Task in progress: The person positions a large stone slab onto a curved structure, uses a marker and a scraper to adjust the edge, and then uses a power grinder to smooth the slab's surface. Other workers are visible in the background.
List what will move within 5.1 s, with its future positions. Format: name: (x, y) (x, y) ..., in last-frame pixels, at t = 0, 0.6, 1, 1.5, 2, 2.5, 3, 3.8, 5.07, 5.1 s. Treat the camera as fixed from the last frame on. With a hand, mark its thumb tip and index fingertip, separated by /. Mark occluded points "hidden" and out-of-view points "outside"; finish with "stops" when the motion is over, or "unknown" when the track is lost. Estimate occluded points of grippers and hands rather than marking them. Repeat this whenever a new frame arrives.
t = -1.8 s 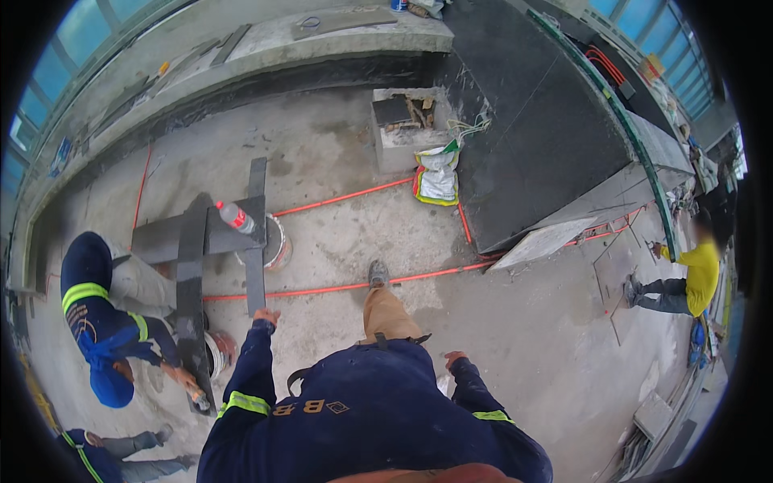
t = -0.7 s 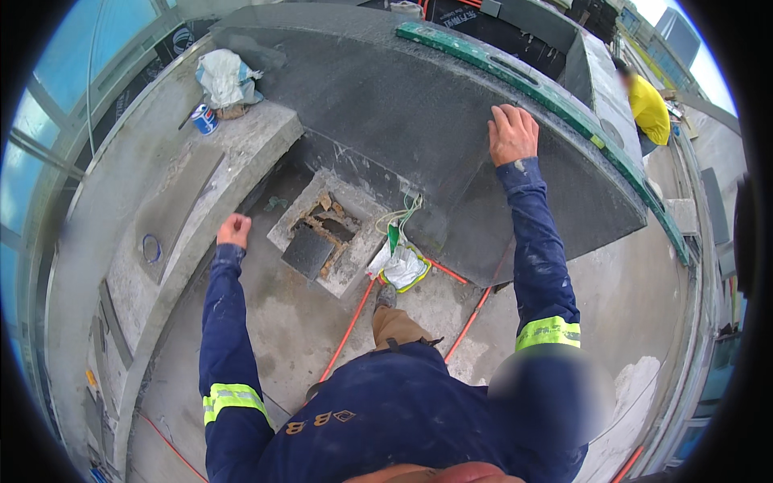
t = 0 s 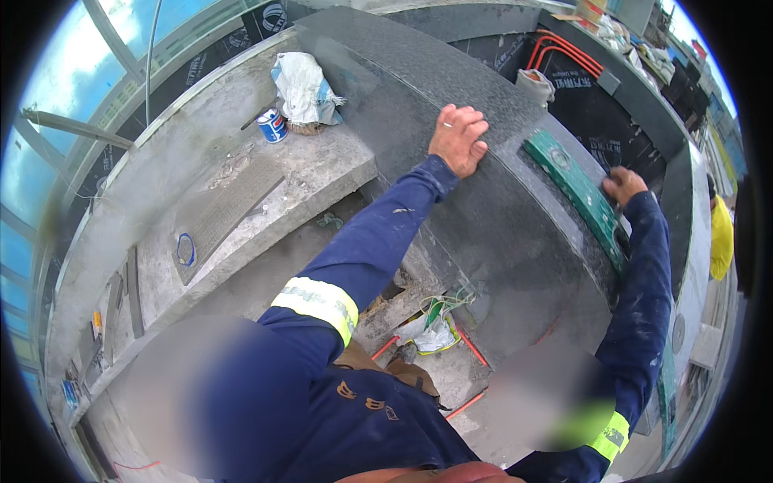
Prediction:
left hand: (489, 145)/(486, 126) (497, 151)/(492, 131) (508, 154)/(501, 136) (497, 136)/(492, 126) (473, 70)/(466, 64) (478, 87)/(476, 86) (493, 81)/(493, 81) (486, 61)/(480, 44) (357, 232)/(353, 231) (348, 263)/(344, 261)
right hand: (605, 181)/(612, 177) (545, 113)/(543, 106) (494, 83)/(486, 84) (438, 358)/(455, 351) (407, 433)/(421, 435) (349, 410)/(362, 414) (321, 405)/(333, 411) (317, 419)/(327, 424) (360, 408)/(366, 408) (367, 408)/(374, 408)

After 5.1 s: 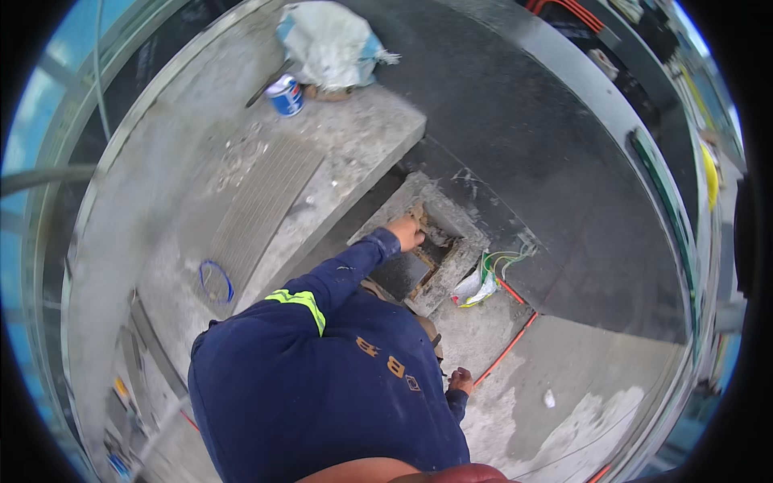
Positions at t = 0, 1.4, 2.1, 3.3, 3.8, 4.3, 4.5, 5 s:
white tube with blue cap: (280, 86) (279, 77) (415, 176) (391, 210) (373, 182) (315, 135) (265, 92) (288, 73)
metal scraper with dark handle: (266, 86) (254, 88) (398, 188) (376, 251) (396, 248) (421, 273) (418, 294) (428, 270)
left hand: (423, 238)/(413, 236) (291, 89)/(281, 73) (430, 216)/(443, 208) (400, 197)/(425, 217) (379, 159)/(391, 182) (335, 136)/(336, 140) (296, 100)/(290, 101) (302, 96)/(290, 79)
right hand: (453, 372)/(457, 370) (425, 380)/(424, 379) (423, 220)/(450, 202) (409, 227)/(402, 216) (383, 233)/(411, 229) (423, 263)/(452, 251) (445, 283)/(473, 271) (442, 274)/(466, 265)

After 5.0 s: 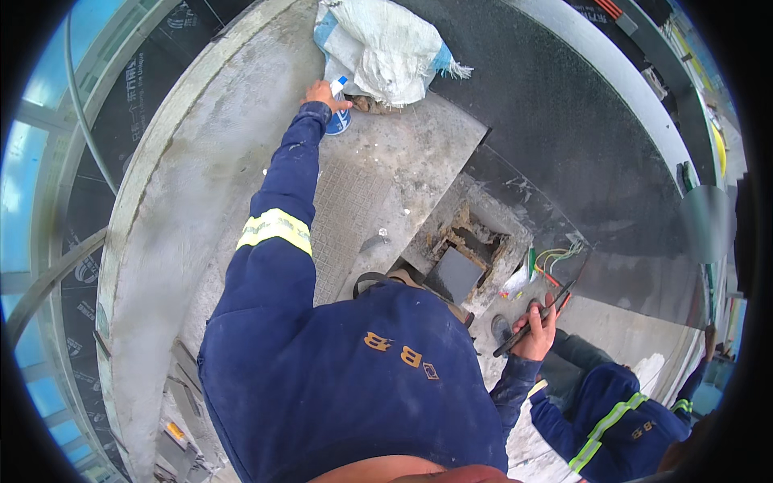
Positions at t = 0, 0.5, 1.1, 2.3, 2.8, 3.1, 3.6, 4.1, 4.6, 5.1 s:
white tube with blue cap: (337, 86) (325, 96) (345, 194) (652, 106) (651, 104) (651, 105) (651, 105) (648, 102) stops
metal scraper with dark handle: (537, 319) (521, 324) (535, 316) (676, 250) (681, 246) (689, 262) (686, 263) (684, 271) (688, 261) (684, 256)
small blue and white can: (337, 120) (332, 119) (353, 209) hidden hidden hidden hidden hidden hidden hidden
left hand: (348, 108)/(328, 87) (329, 110)/(318, 90) (343, 206)/(337, 177) (663, 120)/(647, 94) (662, 117)/(646, 97) (662, 116)/(646, 97) (662, 116)/(645, 97) (657, 111)/(643, 96) stops
right hand: (534, 309)/(548, 294) (521, 310)/(537, 302) (549, 303)/(551, 295) (671, 262)/(683, 249) (677, 258)/(687, 248) (683, 272)/(693, 262) (683, 276)/(691, 264) (678, 283)/(688, 273) (684, 274)/(694, 263) (681, 269)/(691, 257)

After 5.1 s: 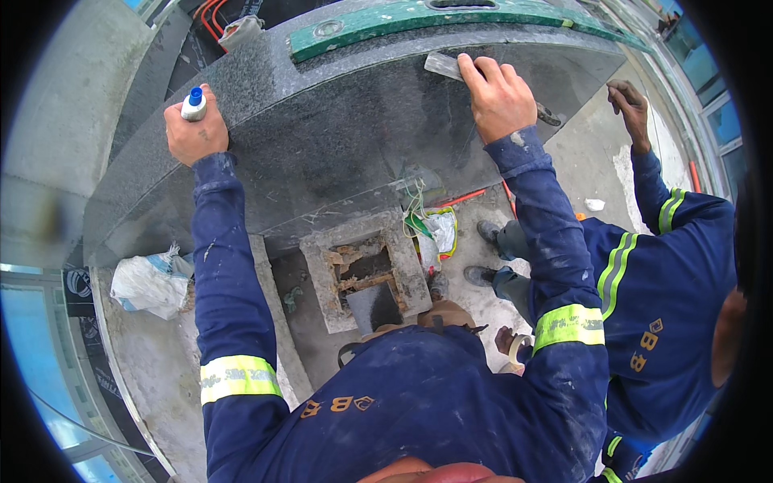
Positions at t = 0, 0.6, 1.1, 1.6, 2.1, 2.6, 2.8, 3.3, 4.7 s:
metal scraper with dark handle: (457, 71) (503, 94) (483, 97) (445, 112) (432, 108) (414, 112) (436, 107) (442, 99) (419, 103)
right hand: (478, 84)/(464, 58) (492, 86)/(497, 80) (488, 65)/(484, 66) (446, 78)/(445, 79) (435, 73)/(437, 75) (420, 76)/(424, 79) (443, 70)/(442, 73) (454, 64)/(457, 68) (424, 73)/(429, 79)

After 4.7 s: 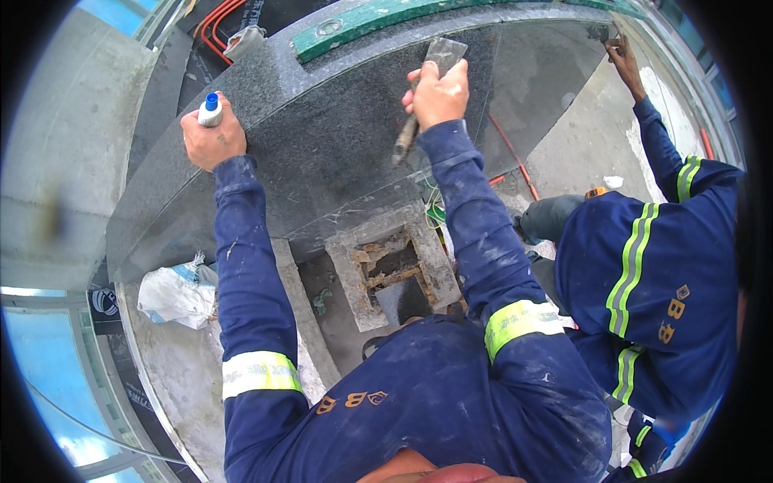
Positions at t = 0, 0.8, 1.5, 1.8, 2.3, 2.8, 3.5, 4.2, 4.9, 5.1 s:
white tube with blue cap: (210, 110) (211, 109) (199, 130) (188, 139) (183, 145) (180, 145) (199, 116) (188, 121) (182, 126) (177, 133)
metal scraper with dark handle: (428, 92) (391, 108) (596, 87) (609, 73) (612, 59) (598, 72) (592, 213) (603, 48) (620, 60) (615, 58)
left hand: (222, 92)/(202, 115) (222, 94)/(203, 115) (213, 105)/(200, 126) (201, 114)/(189, 136) (195, 119)/(185, 140) (192, 121)/(181, 141) (211, 100)/(194, 115) (208, 96)/(186, 120) (203, 106)/(183, 128) (199, 110)/(183, 131)
right hand: (428, 63)/(434, 67) (388, 83)/(398, 86) (604, 65)/(605, 69) (617, 50)/(615, 52) (615, 37)/(611, 40) (595, 50)/(590, 53) (596, 191)/(593, 193) (600, 54)/(608, 44) (614, 56)/(618, 54) (612, 49)/(609, 53)

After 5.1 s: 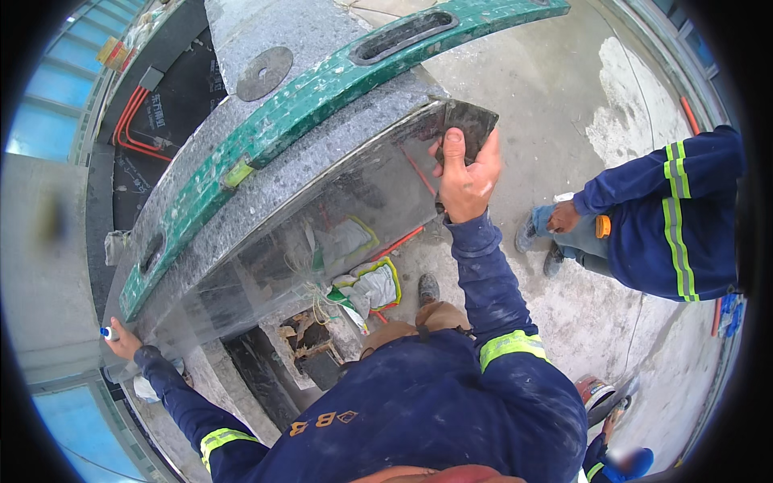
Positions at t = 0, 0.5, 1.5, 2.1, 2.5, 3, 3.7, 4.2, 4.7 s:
white tube with blue cap: (109, 333) (108, 334) (108, 337) (105, 333) (106, 333) (106, 332) (130, 318) (155, 283) (154, 281)
metal scraper with dark handle: (463, 142) (446, 151) (443, 178) (441, 168) (439, 168) (449, 185) (458, 225) (429, 158) (430, 150)
left hand: (111, 317)/(111, 324) (110, 317)/(109, 324) (110, 321)/(110, 328) (108, 318)/(110, 324) (108, 317)/(109, 324) (108, 315)/(108, 321) (124, 292)/(122, 299) (151, 249)/(147, 263) (153, 248)/(148, 263)
right hand: (450, 129)/(453, 130) (443, 132)/(441, 129) (447, 146)/(439, 146) (458, 147)/(421, 132) (455, 143)/(420, 130) (465, 160)/(431, 146) (464, 204)/(441, 200) (433, 145)/(435, 171) (435, 139)/(439, 167)

